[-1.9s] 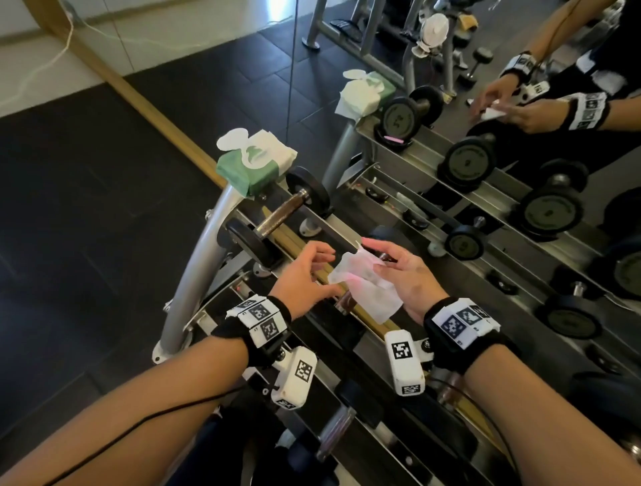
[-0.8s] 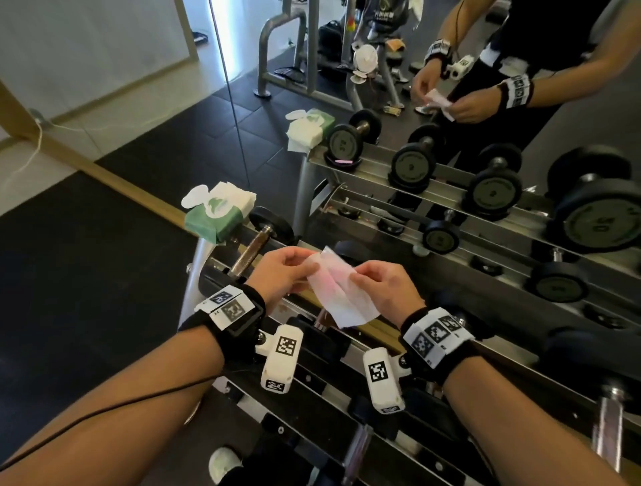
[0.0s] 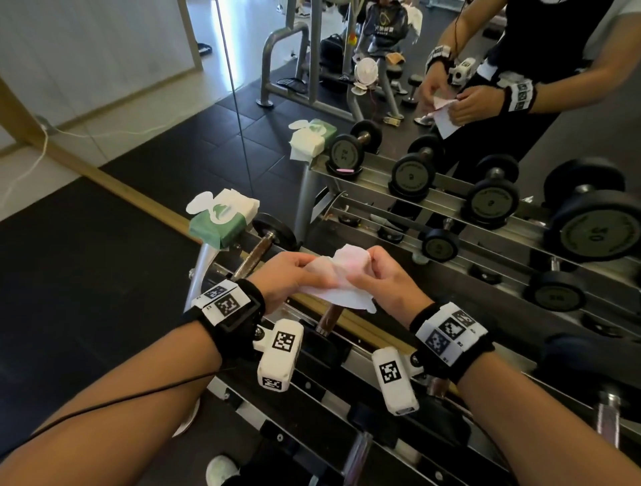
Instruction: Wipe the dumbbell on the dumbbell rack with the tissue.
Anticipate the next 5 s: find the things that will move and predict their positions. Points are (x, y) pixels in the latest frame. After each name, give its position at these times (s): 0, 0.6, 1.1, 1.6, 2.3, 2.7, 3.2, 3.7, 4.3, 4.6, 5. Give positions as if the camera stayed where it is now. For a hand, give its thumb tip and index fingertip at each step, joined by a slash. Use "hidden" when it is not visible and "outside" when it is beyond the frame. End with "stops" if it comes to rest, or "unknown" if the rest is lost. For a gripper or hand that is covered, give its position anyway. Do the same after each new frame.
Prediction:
white tissue with pink stain: (343, 275) (353, 290) (336, 272) (338, 295) (339, 284) (332, 292) (334, 284) (335, 285) (324, 309) (339, 283) (335, 305)
left hand: (330, 289)/(335, 275) (332, 303)/(348, 250) (325, 275)/(327, 239) (322, 281)/(316, 287) (303, 330)/(298, 317) (307, 337)/(298, 313) stops
right hand: (348, 276)/(351, 270) (383, 255)/(387, 236) (354, 279)/(368, 255) (345, 291)/(354, 288) (352, 309)/(325, 291) (349, 311)/(327, 300) (358, 304)/(325, 296) (350, 311)/(323, 304) (346, 345)/(313, 320) (365, 309)/(328, 283) (357, 328)/(325, 303)

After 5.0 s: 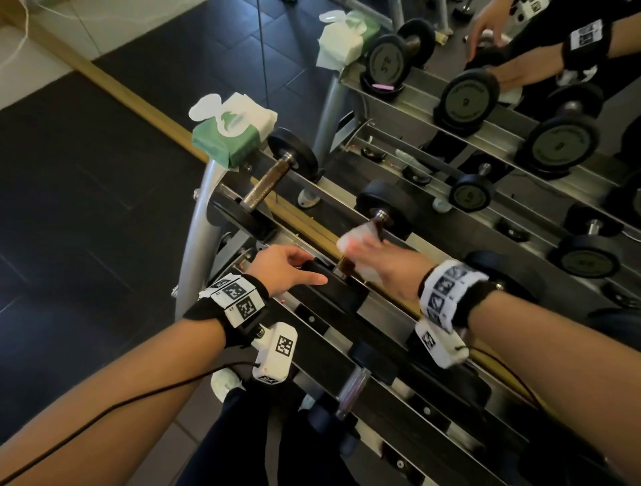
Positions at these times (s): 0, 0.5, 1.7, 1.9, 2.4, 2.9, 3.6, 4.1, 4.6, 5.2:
white tissue with pink stain: (359, 246) (356, 261) (367, 277) (372, 259) (382, 265) (365, 254) (367, 281) (371, 280) (363, 270) (363, 272)
right hand: (380, 275)/(347, 244) (371, 309)/(348, 264) (367, 270)/(363, 255) (376, 254)/(382, 228) (383, 255)/(387, 237) (360, 260)/(354, 247) (369, 274)/(361, 261) (380, 274)/(371, 259) (363, 265)/(364, 244) (366, 276)/(360, 249)

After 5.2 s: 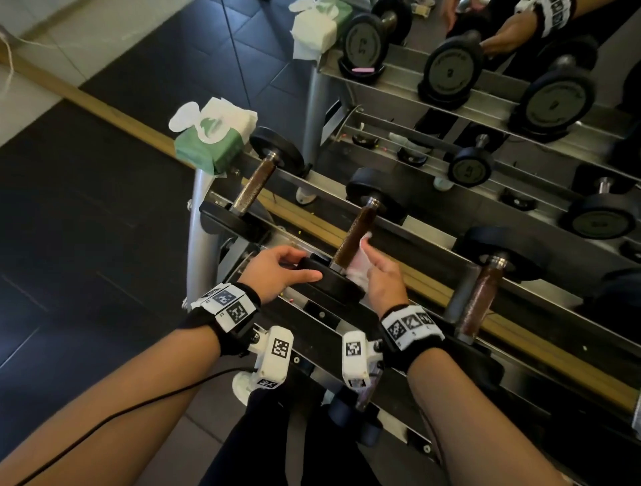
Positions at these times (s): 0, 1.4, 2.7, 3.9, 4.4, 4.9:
white tissue with pink stain: (360, 263) (364, 271) (310, 208) (339, 226) (347, 217) (320, 230)
left hand: (317, 278)/(310, 258) (321, 273)/(313, 245) (305, 174)/(327, 192) (350, 228)/(359, 233) (352, 220)/(368, 212) (329, 214)/(339, 214)
right hand: (364, 266)/(354, 240) (368, 267)/(354, 258) (357, 199)/(343, 193) (339, 280)/(355, 274) (339, 281)/(348, 273) (339, 282)/(348, 274)

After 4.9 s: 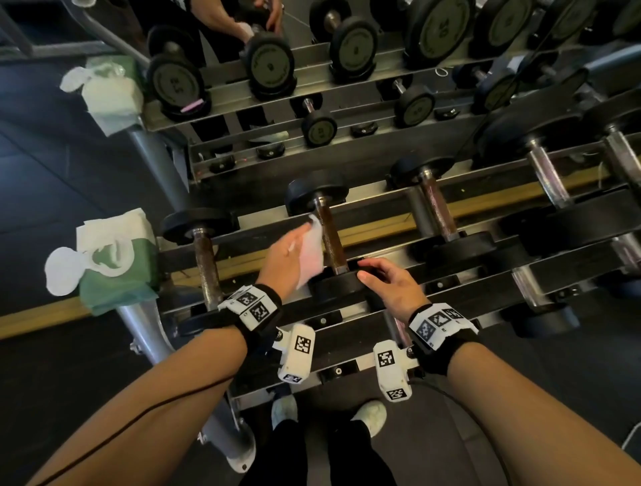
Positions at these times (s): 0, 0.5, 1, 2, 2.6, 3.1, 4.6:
white tissue with pink stain: (311, 253) (318, 255) (320, 258) (306, 230) (301, 242) (320, 262) (425, 189)
left hand: (306, 235)/(315, 229) (313, 249)/(320, 233) (318, 255)/(324, 232) (313, 215)/(313, 211) (304, 230)/(311, 217) (317, 263)/(326, 241) (438, 186)/(436, 183)
right hand: (360, 276)/(358, 265) (359, 275)/(358, 265) (358, 276)/(357, 265) (360, 277)/(359, 267) (361, 276)/(358, 266) (360, 275)/(358, 266) (475, 240)/(478, 226)

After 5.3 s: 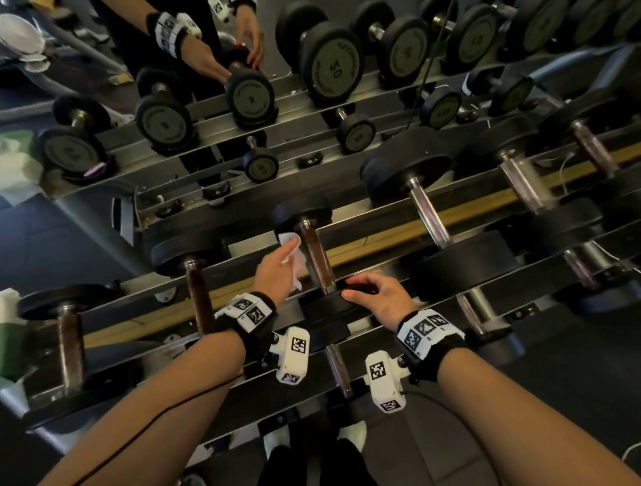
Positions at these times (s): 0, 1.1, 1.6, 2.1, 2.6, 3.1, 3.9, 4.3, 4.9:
white tissue with pink stain: (293, 257) (308, 290) (309, 290) (302, 275) (301, 265) (293, 264) (297, 269) (307, 265) (299, 258)
left hand: (293, 256)/(298, 239) (315, 297)/(327, 291) (320, 287)/(329, 289) (299, 257)/(304, 241) (297, 256)/(293, 239) (287, 262)/(288, 243) (290, 261)/(300, 250) (305, 253)/(303, 239) (296, 250)/(300, 239)

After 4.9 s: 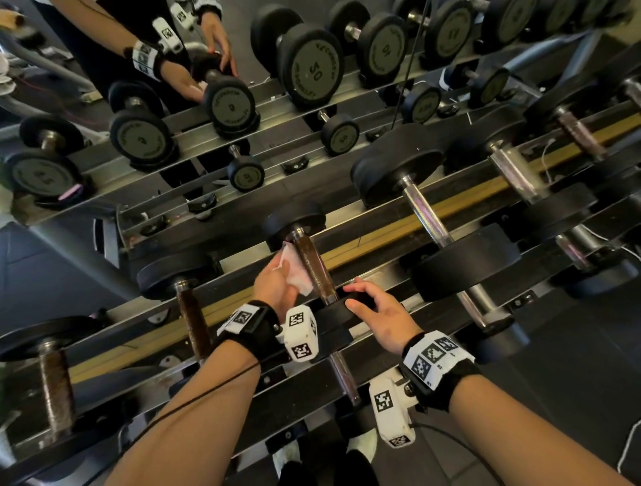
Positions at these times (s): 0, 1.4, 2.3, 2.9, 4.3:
white tissue with pink stain: (295, 269) (292, 252) (302, 292) (359, 255) (335, 269)
left hand: (291, 261)/(295, 249) (314, 254)/(312, 252) (296, 284)/(304, 284) (304, 280)/(285, 259) (320, 316)/(322, 306)
right hand: (347, 303)/(342, 290) (348, 304)/(344, 290) (322, 309)/(317, 266) (369, 235)/(368, 230) (326, 273)/(325, 294)

